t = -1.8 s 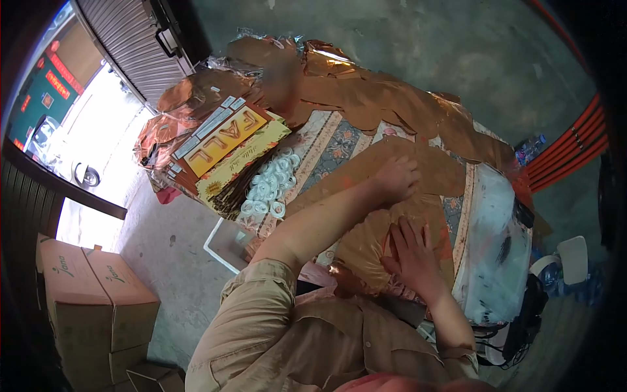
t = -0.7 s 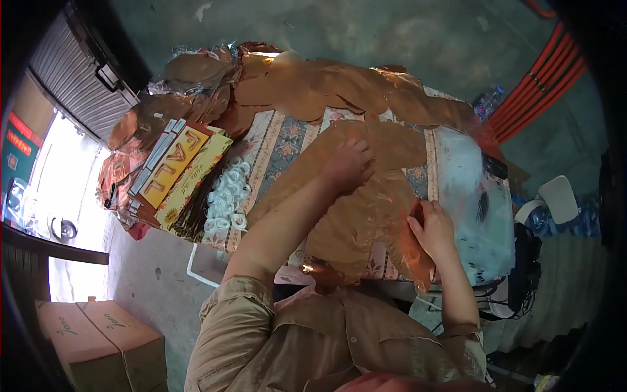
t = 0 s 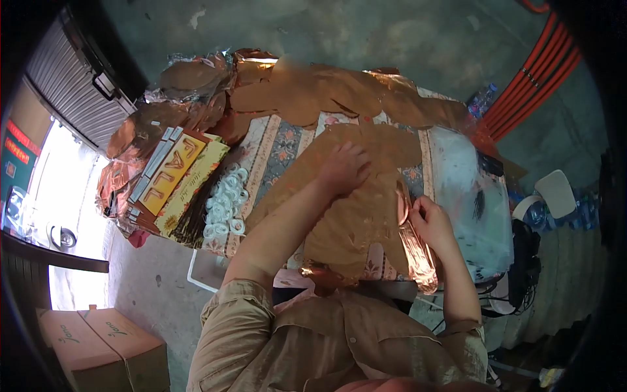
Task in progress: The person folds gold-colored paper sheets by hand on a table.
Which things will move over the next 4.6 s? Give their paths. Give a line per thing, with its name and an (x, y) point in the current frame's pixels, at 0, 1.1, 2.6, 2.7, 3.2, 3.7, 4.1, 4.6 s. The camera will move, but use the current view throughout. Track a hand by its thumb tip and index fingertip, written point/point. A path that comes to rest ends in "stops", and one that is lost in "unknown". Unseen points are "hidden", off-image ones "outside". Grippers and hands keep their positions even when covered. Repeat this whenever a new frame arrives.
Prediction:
gold foil sheet: (353, 205) (339, 203) (347, 203) (345, 201) (343, 204) stops
right hand: (413, 211)/(418, 211) (343, 236)/(334, 210) (369, 193)/(384, 163) (358, 204)/(374, 168) (378, 197)/(385, 167) (351, 221)/(364, 183) (370, 198)/(375, 172) (353, 211)/(368, 178)

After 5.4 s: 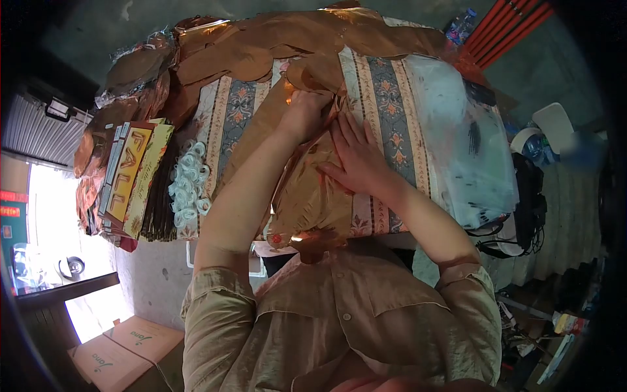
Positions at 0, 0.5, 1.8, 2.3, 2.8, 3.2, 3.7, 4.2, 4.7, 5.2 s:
gold foil sheet: (312, 157) (306, 157) (304, 151) (301, 156) (306, 157) (304, 155) (306, 150) (309, 144) (293, 164) (283, 175)
left hand: (329, 114)/(323, 105) (331, 109)/(331, 100) (323, 90)/(326, 81) (319, 104)/(322, 95) (319, 103)/(322, 95) (317, 103)/(321, 92) (338, 95)/(338, 93) (335, 67)/(334, 61) (253, 151)/(243, 146) (224, 236)/(214, 232)
right hand: (322, 165)/(337, 119) (318, 166)/(336, 121) (321, 169)/(335, 122) (324, 165)/(336, 119) (320, 144)/(330, 112) (315, 148)/(330, 111) stops

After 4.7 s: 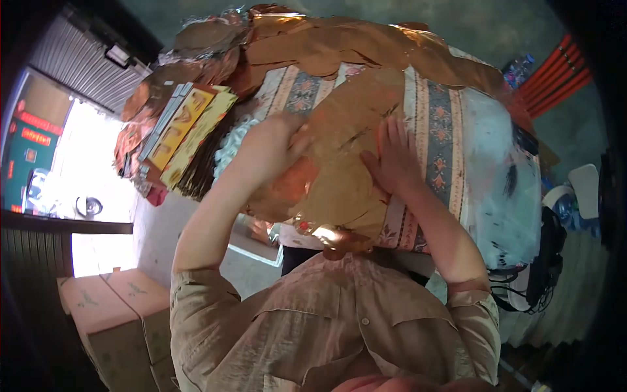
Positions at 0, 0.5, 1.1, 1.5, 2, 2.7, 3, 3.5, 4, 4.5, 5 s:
gold foil sheet: (341, 162) (331, 168) (331, 165) (336, 161) (342, 159) (354, 164) (358, 154) (364, 159) (362, 159) (359, 158) (360, 164)
left hand: (309, 138)/(300, 132) (258, 211)/(249, 204) (242, 192)/(240, 185) (273, 189)/(263, 175) (269, 188)/(262, 165) (362, 243)/(375, 215) (337, 229)/(344, 211) (342, 201)/(348, 159) (338, 167)/(343, 136) (338, 178)/(343, 139) (339, 183)/(345, 138)

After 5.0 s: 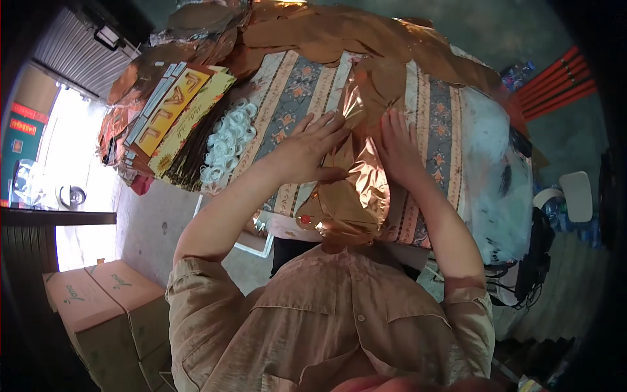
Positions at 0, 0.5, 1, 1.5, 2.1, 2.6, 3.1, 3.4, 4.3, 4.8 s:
gold foil sheet: (361, 155) (362, 152) (360, 150) (361, 148) (359, 147) (360, 152) (355, 182) (357, 190) (359, 187) (361, 177)
left hand: (338, 173)/(347, 127) (338, 175)/(345, 129) (340, 123)/(349, 94) (347, 124)/(350, 95) (341, 112)/(343, 87) (326, 149)/(338, 129) (308, 221)/(329, 195) (320, 223)/(336, 204) (322, 213)/(338, 201) (323, 200)/(336, 194)
right hand: (375, 140)/(386, 111) (377, 140)/(384, 109) (369, 150)/(375, 118) (366, 153)/(371, 119) (367, 154)/(370, 122) (368, 156)/(368, 124) unknown

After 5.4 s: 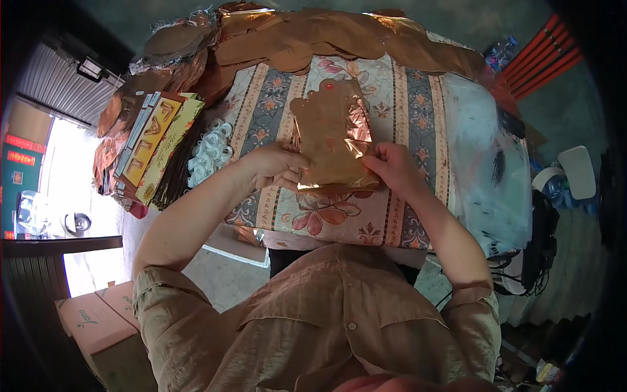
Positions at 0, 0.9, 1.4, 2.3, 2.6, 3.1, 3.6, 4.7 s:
left hand: (311, 164)/(312, 164) (282, 185)/(289, 172) (289, 185)/(304, 167) (294, 166)/(302, 152) (297, 176)/(305, 158) (297, 173)/(301, 140) (308, 178)/(303, 132) (307, 175)/(301, 132)
right hand: (363, 159)/(369, 166) (364, 154)/(367, 161) (366, 153)/(369, 160) (367, 155)/(368, 162) (367, 155)/(368, 162) (366, 156)/(367, 163) (367, 155)/(369, 134) (335, 176)/(335, 137)

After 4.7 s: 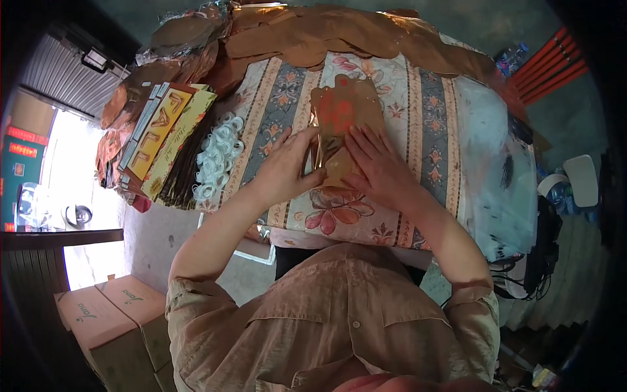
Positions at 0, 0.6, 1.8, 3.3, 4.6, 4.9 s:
left hand: (321, 173)/(317, 129) (300, 148)/(308, 136) (322, 154)/(311, 113) stops
right hand: (349, 175)/(350, 136) (349, 175)/(349, 135) (360, 170)/(361, 127) (392, 171)/(396, 149) (379, 135)/(383, 125) (378, 128)/(384, 123)

